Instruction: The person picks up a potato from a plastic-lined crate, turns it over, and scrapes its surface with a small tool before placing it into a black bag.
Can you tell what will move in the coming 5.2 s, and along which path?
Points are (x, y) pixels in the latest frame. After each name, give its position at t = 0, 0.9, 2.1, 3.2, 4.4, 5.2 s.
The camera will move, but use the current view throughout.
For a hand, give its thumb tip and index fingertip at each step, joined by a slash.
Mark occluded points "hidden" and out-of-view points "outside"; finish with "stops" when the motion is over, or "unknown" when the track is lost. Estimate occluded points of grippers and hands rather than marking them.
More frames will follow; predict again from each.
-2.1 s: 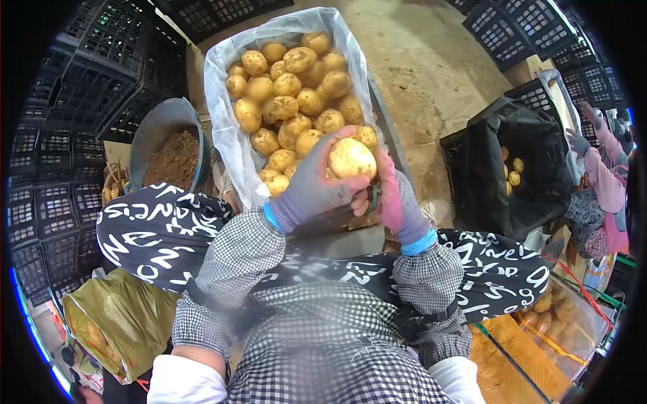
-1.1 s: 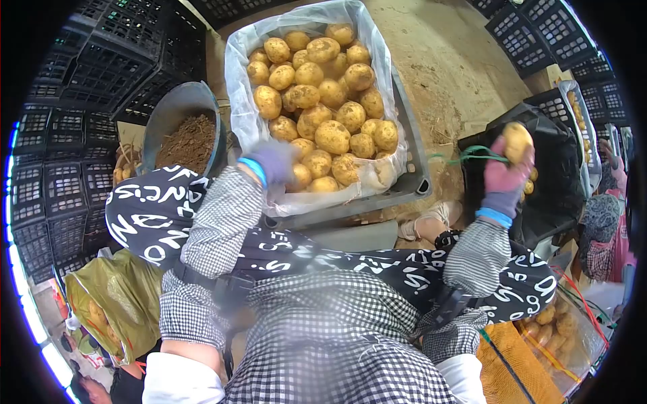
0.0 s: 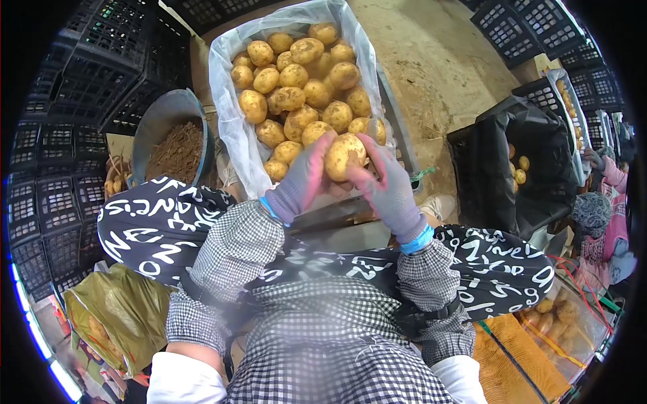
yellow potato: (345, 157) (341, 165) (341, 157) (344, 153) (359, 158) hidden
small metal scraper with green cord: (373, 136) (356, 149) (350, 158) (361, 150) (392, 133) (489, 161)
left hand: (327, 134)/(350, 146) (326, 148)/(337, 157) (356, 180)/(349, 134) (358, 173)/(353, 131) (343, 149)/(350, 137) (321, 190)/(299, 187)
right hand: (352, 170)/(367, 135) (358, 168)/(355, 140) (358, 171)/(354, 145) (368, 159)/(371, 134) (363, 173)/(364, 134) (504, 141)/(500, 128)

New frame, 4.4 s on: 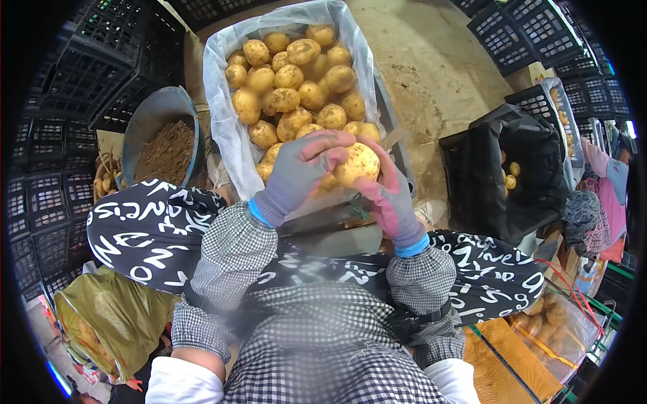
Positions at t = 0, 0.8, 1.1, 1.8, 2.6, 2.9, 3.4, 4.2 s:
yellow potato: hidden hidden hidden (361, 167) (349, 156) (346, 158) (352, 156) (353, 165)
small metal scraper with green cord: (390, 141) (484, 170) (426, 135) (415, 178) (384, 136) (383, 136) (390, 135) (389, 163)
left hand: (342, 156)/(348, 144) (315, 195)/(292, 191) (332, 200)/(312, 189) (351, 187)/(355, 150) (335, 146)/(341, 136) (345, 159)/(349, 139) (350, 173)/(350, 143) (355, 177)/(349, 143)
right hand: (362, 182)/(361, 140) (500, 150)/(496, 137) (413, 152)/(409, 133) (361, 167)/(366, 147) (360, 162)/(371, 133) (355, 173)/(364, 139) (363, 177)/(370, 133) (368, 159)/(364, 150)

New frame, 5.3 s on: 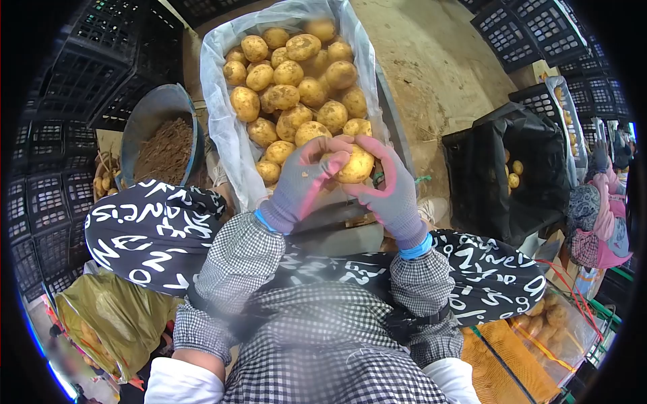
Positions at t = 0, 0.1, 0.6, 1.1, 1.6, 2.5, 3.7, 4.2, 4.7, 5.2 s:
yellow potato: (352, 164) (353, 158) (357, 161) (368, 159) (514, 158) hidden hidden hidden hidden hidden
yellow potato: (312, 134) (312, 134) (312, 134) (312, 134) (314, 139) (350, 161) (349, 156) (352, 149) (356, 151) (372, 158)
small metal scraper with green cord: (379, 176) (384, 174) (387, 181) (389, 187) (491, 172) (394, 159) (400, 135) (385, 144) (366, 187) hidden
left hand: (340, 153)/(346, 149) (330, 144)/(341, 141) (355, 170)/(356, 140) (355, 166)/(358, 137) (315, 147)/(302, 117) (338, 147)/(339, 135) (356, 173)/(344, 129) (358, 168)/(346, 121) (355, 178)/(349, 122) (360, 185)/(356, 123)
right hand: (347, 187)/(363, 140) (350, 181)/(367, 140) (382, 155)/(373, 144) (389, 155)/(372, 145) (503, 159)/(509, 156) (343, 191)/(358, 144) (390, 149)/(380, 147) (376, 156)/(366, 149) (386, 163)/(357, 143) (396, 174)/(360, 157)

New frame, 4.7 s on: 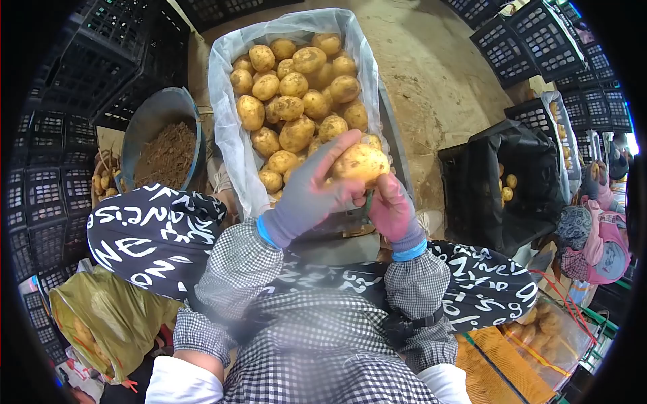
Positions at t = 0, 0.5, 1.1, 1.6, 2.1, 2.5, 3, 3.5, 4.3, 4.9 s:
yellow potato: (361, 166) (376, 173) (369, 196) (492, 159) hidden hidden hidden hidden hidden hidden
yellow potato: (334, 128) (334, 128) (334, 128) (334, 128) (346, 124) (363, 168) (365, 164) (363, 161) (357, 172) (488, 158)
small metal scraper with green cord: (369, 199) hidden hidden (470, 183) (459, 161) (398, 143) (382, 190) (377, 195) (392, 144) (470, 180)
left hand: (360, 191)/(355, 137) (365, 197)/(363, 140) (358, 174)/(374, 149) (317, 133)/(312, 114) (360, 146)/(345, 118) (374, 175)/(367, 144) (370, 177)/(361, 136) (362, 169)/(357, 147) (348, 157)/(351, 136) (329, 116)/(325, 102)
right hand: (389, 177)/(361, 157) (398, 187)/(364, 170) (389, 206)/(358, 177) (496, 168)/(492, 157) (443, 164)/(445, 148) (353, 194)/(383, 144) (390, 167)/(362, 163) (378, 169)/(363, 159) (356, 201)/(372, 145) (499, 166)/(492, 158)

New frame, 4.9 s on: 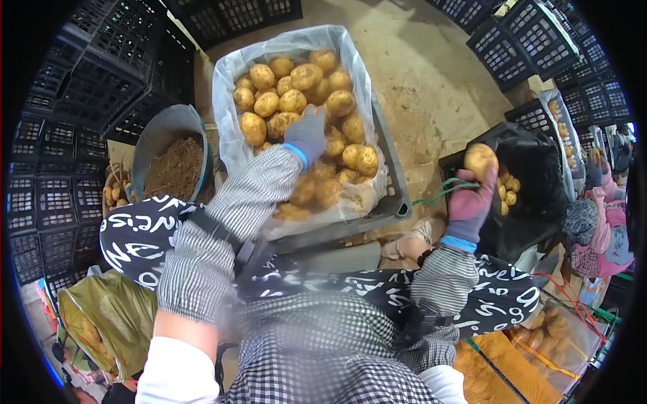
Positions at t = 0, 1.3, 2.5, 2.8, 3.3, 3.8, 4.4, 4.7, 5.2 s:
yellow potato: (314, 117) (344, 190) (359, 165) (372, 177) (515, 189) hidden hidden hidden hidden
yellow potato: (367, 160) (367, 160) hidden hidden (370, 158) (361, 173) (350, 173) (356, 170) (353, 175)
small metal scraper with green cord: (463, 185) (379, 172) (400, 150) (394, 149) (487, 198) (389, 156) (362, 172) (391, 160) (386, 154)
left hand: (324, 130)/(320, 117) (343, 171)/(337, 172) (355, 184)/(351, 143) (365, 199)/(367, 158) (380, 175)/(371, 145) (359, 195)/(357, 154) (349, 182)/(347, 163) (357, 186)/(351, 151) (347, 187)/(348, 149)
right hand: (492, 168)/(485, 161) (334, 215)/(354, 168) (373, 177)/(383, 150) (375, 182)/(380, 158) (507, 189)/(505, 179) (371, 184)/(374, 161) (366, 194)/(366, 165) (392, 176)/(397, 152) (361, 189)/(366, 157)

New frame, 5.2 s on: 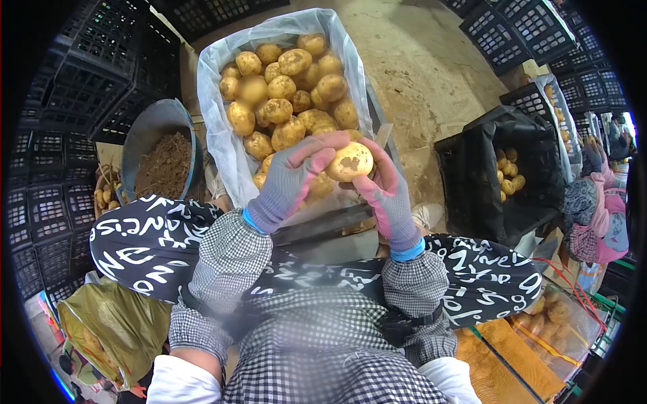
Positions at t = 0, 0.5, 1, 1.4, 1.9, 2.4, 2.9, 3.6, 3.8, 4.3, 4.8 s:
yellow potato: (349, 162) (338, 158) (339, 160) (336, 163) (352, 162) (377, 169) hidden hidden hidden hidden hidden
yellow potato: (277, 111) (277, 111) (277, 111) (277, 111) (277, 111) (277, 111) (279, 109) (357, 167) (351, 172) (328, 154) (326, 160)
small metal scraper with green cord: (383, 138) (362, 154) (356, 156) (351, 160) (379, 152) (389, 138) (471, 171) (382, 132) (373, 133) (393, 137) (346, 166)
left hand: (343, 176)/(342, 135) (349, 182)/(340, 132) (348, 186)/(343, 138) (345, 186)/(342, 137) (353, 186)/(353, 131) (349, 185)/(360, 164) (292, 117)/(271, 97) (347, 172)/(351, 152) (337, 173)/(348, 154) (342, 178)/(326, 132) (338, 184)/(327, 138)
right hand: (358, 176)/(362, 142) (368, 176)/(368, 144) (360, 177)/(360, 148) (357, 178)/(356, 151) (374, 170)/(368, 148) (371, 182)/(372, 148) (494, 158)/(489, 146) (367, 195)/(363, 140) (360, 198)/(358, 145) (380, 170)/(390, 135) (352, 194)/(343, 165)

